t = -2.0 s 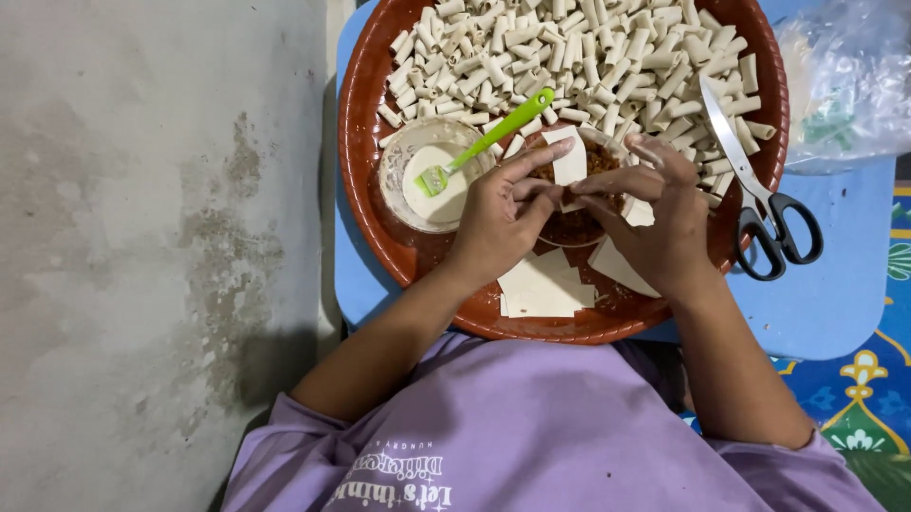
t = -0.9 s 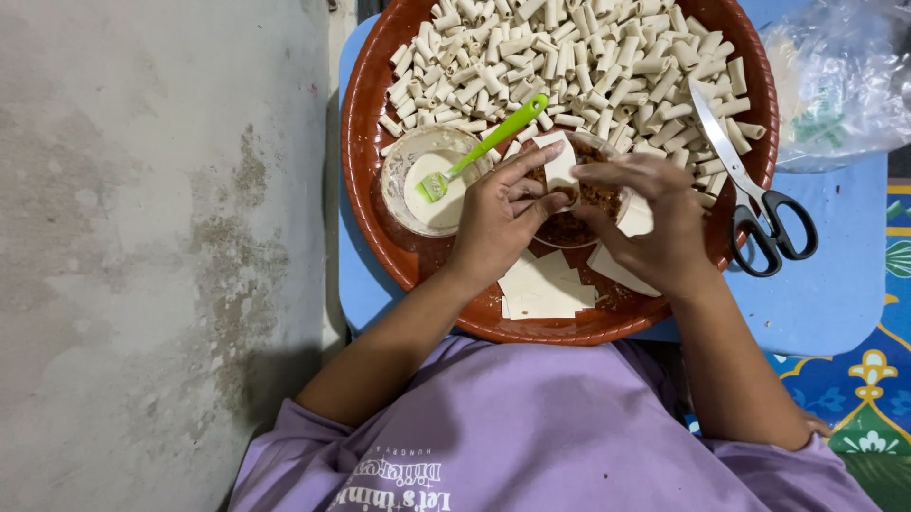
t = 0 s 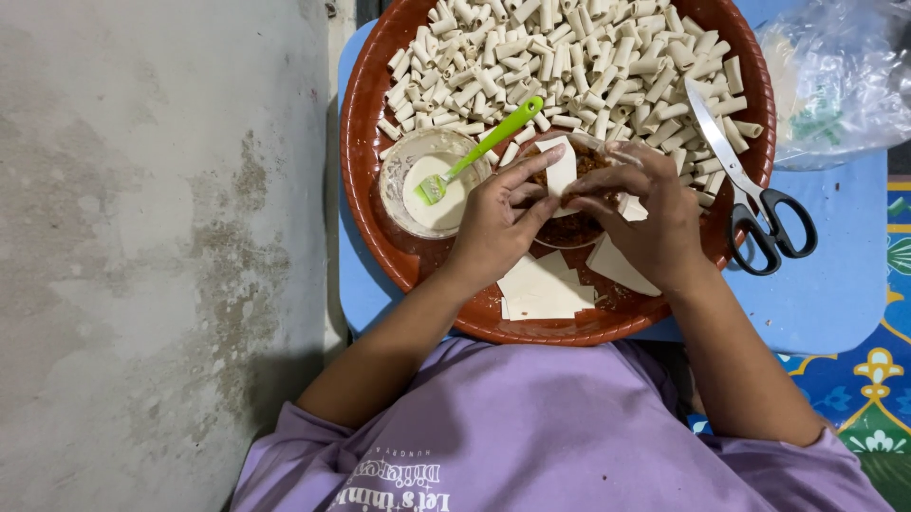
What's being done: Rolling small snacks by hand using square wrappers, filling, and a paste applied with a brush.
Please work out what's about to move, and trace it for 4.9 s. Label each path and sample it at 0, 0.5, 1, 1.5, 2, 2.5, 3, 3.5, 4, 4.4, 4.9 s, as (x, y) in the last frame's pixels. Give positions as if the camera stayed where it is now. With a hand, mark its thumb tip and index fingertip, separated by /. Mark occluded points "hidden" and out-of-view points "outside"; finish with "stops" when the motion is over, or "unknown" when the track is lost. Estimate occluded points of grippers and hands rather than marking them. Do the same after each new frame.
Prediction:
right hand: (578, 196)/(613, 149) (585, 202)/(588, 164) (582, 201)/(618, 144) (577, 210)/(589, 165) (579, 209)/(653, 119) (614, 177)/(686, 85) (593, 219)/(657, 146) (599, 218)/(600, 201) (588, 201)/(649, 150) (583, 206)/(646, 152) (577, 213)/(585, 201)

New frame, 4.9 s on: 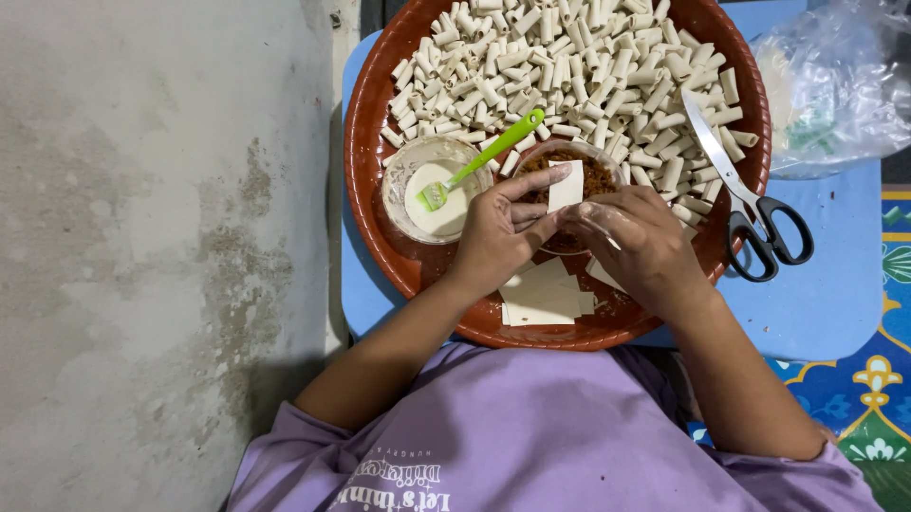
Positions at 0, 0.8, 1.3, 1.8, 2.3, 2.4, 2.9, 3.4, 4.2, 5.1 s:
black-handled scissors: (743, 195) (743, 195) (743, 195) (743, 195) (743, 195) (743, 195) (743, 195) (743, 195) (743, 195) (750, 219)
left hand: (563, 216)/(560, 171) (571, 218)/(573, 183) (565, 222)/(573, 195) (554, 207)/(562, 182) (570, 213)/(575, 191) (568, 214)/(574, 193) (561, 200)/(562, 176) (554, 202)/(543, 166) (564, 211)/(530, 165) (555, 207)/(525, 152)
right hand: (576, 217)/(584, 205) (591, 213)/(648, 144) (580, 221)/(647, 130) (583, 218)/(593, 206) (578, 218)/(659, 134) (580, 217)/(661, 130) (596, 213)/(614, 202) (584, 215)/(598, 204) (672, 162)/(707, 119) (650, 207)/(626, 198)

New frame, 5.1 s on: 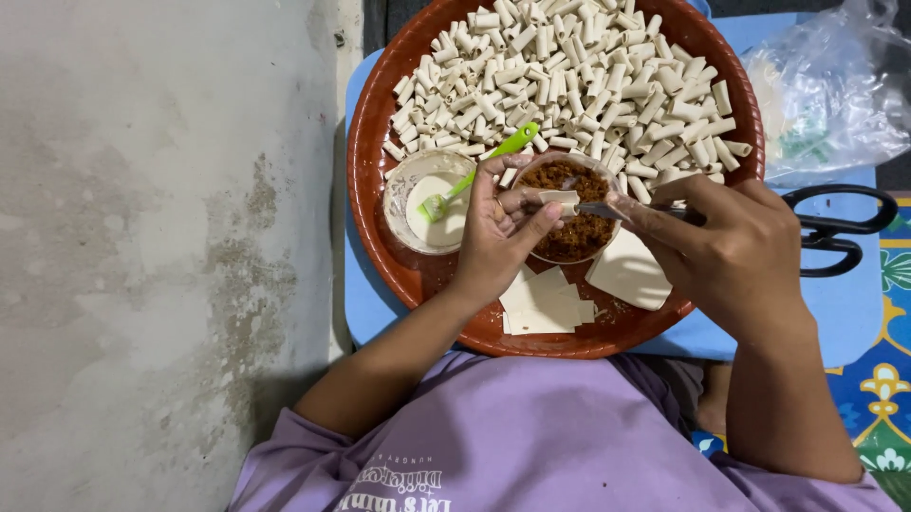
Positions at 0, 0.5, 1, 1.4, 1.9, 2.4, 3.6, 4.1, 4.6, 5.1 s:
cream pastry wrapper: (559, 203) (562, 204) (567, 208) (563, 203) (562, 206) (568, 219) (570, 219) (571, 219) (563, 211) (564, 215)
black-handled scissors: (740, 222) (744, 216) (750, 212) (751, 214) (737, 217) (754, 224) (761, 234) (753, 231) (795, 218) (726, 176)
left hand: (553, 213)/(523, 161) (556, 216)/(523, 161) (562, 222)/(539, 175) (560, 217)/(556, 173) (567, 216)/(579, 186) (559, 219)/(558, 190) (556, 218)/(552, 201) (557, 220)/(553, 201) (554, 214)/(551, 185) (554, 214)/(554, 194)
right hand: (645, 212)/(622, 203) (639, 215)/(617, 208) (651, 205)/(622, 211) (655, 216)/(628, 206) (641, 219)/(616, 213) (669, 225)/(636, 208) (666, 214)/(644, 205) (658, 218)/(629, 204) (683, 178)/(688, 168) (666, 138)/(671, 103)

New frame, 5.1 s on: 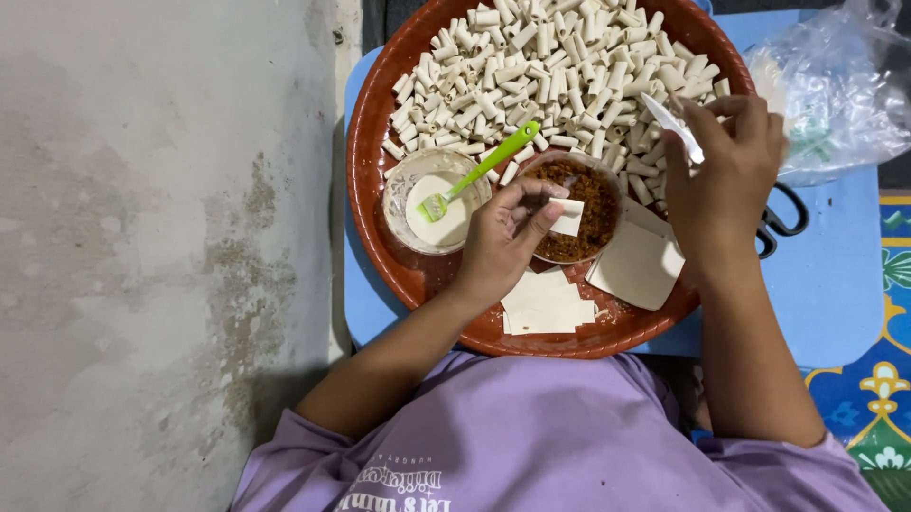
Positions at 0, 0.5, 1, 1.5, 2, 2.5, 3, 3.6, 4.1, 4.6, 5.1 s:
cream pastry wrapper: (567, 216) (572, 223) (528, 243) (390, 206) (396, 204) (405, 186) (405, 186) (411, 192) (403, 186) (458, 182) (565, 185)
green pastry brush: (480, 171) (480, 171) (480, 171) (464, 174) (473, 192) (531, 152) (529, 150) (525, 157) (526, 168) (497, 164) (497, 164)
left hand: (557, 215)/(557, 195) (563, 215)/(554, 210) (521, 245)/(514, 205) (384, 208)/(372, 181) (389, 206)/(380, 184) (400, 189)/(386, 165) (403, 193)/(388, 171) (409, 196)/(387, 165) (398, 190)/(367, 159) (461, 191)/(426, 156) (559, 202)/(543, 172)
right hand: (669, 139)/(674, 104) (581, 223)/(582, 203) (548, 222)/(539, 202) (473, 163)/(464, 158) (499, 168)/(487, 170) (603, 118)/(584, 123) (597, 120)/(580, 123) (588, 127)/(572, 130) (565, 134)/(550, 141) (530, 181)/(566, 139) (569, 201)/(583, 190)

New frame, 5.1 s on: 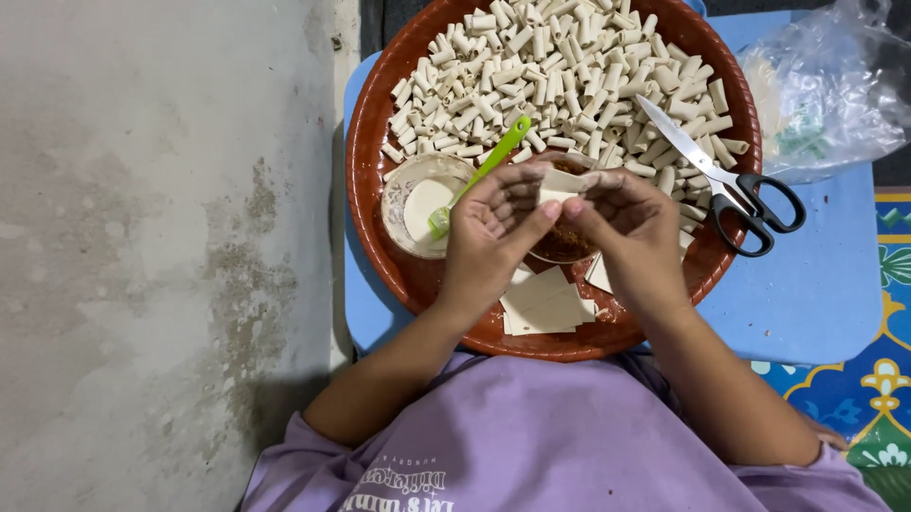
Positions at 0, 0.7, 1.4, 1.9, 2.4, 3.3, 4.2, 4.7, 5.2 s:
cream pastry wrapper: (561, 188) (572, 194) (573, 192) (564, 191) (555, 192) (545, 196) (543, 195) (553, 204) (540, 193)
left hand: (554, 204)/(538, 175) (572, 208)/(563, 189) (563, 199)/(557, 190) (553, 193)/(529, 160) (545, 189)/(512, 151) (536, 192)/(492, 147) (531, 191)/(491, 137) (542, 198)/(502, 142) (528, 187)/(482, 133)
right hand: (565, 204)/(578, 192) (575, 208)/(582, 190) (574, 209)/(585, 193) (574, 228)/(569, 197) (573, 229)/(555, 201) (579, 228)/(548, 177) (594, 216)/(566, 174) (593, 225)/(555, 179) (607, 219)/(553, 203)

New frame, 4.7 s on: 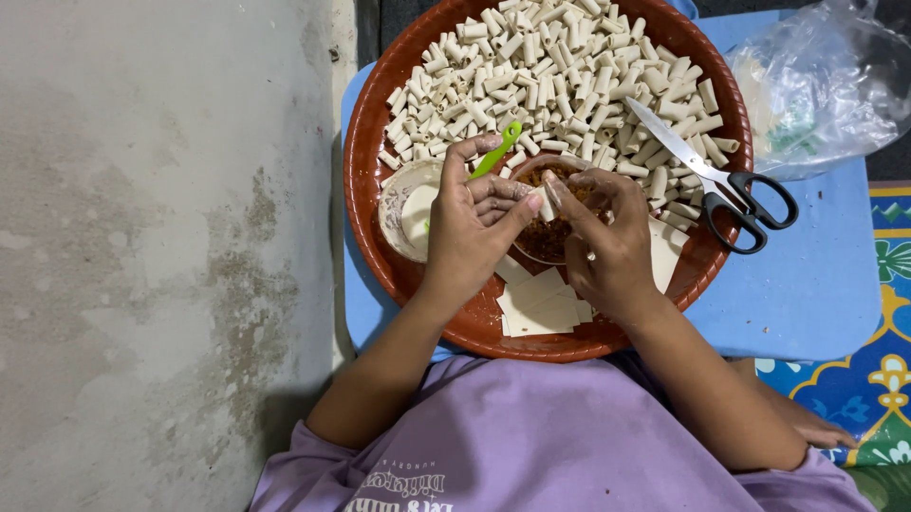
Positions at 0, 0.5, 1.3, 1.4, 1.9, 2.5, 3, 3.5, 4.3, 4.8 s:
cream pastry wrapper: hidden hidden hidden hidden hidden hidden (535, 290) (535, 292) (540, 186) (545, 171)
left hand: (531, 198)/(492, 144) (517, 188)/(472, 136) (534, 86)/(519, 29) (549, 126)/(540, 84) (531, 310)/(526, 279) (521, 304)/(525, 274) (520, 311)/(523, 287) (525, 313)/(530, 286) (532, 208)/(535, 163) (546, 196)/(544, 144)
right hand: (584, 223)/(544, 179) (598, 217)/(543, 202) (635, 206)/(633, 180) (641, 206)/(647, 174) (638, 197)/(635, 156) (670, 186)/(790, 144) (631, 177)/(700, 136) (632, 178)/(694, 142) (610, 196)/(580, 151) (578, 189)/(553, 160)

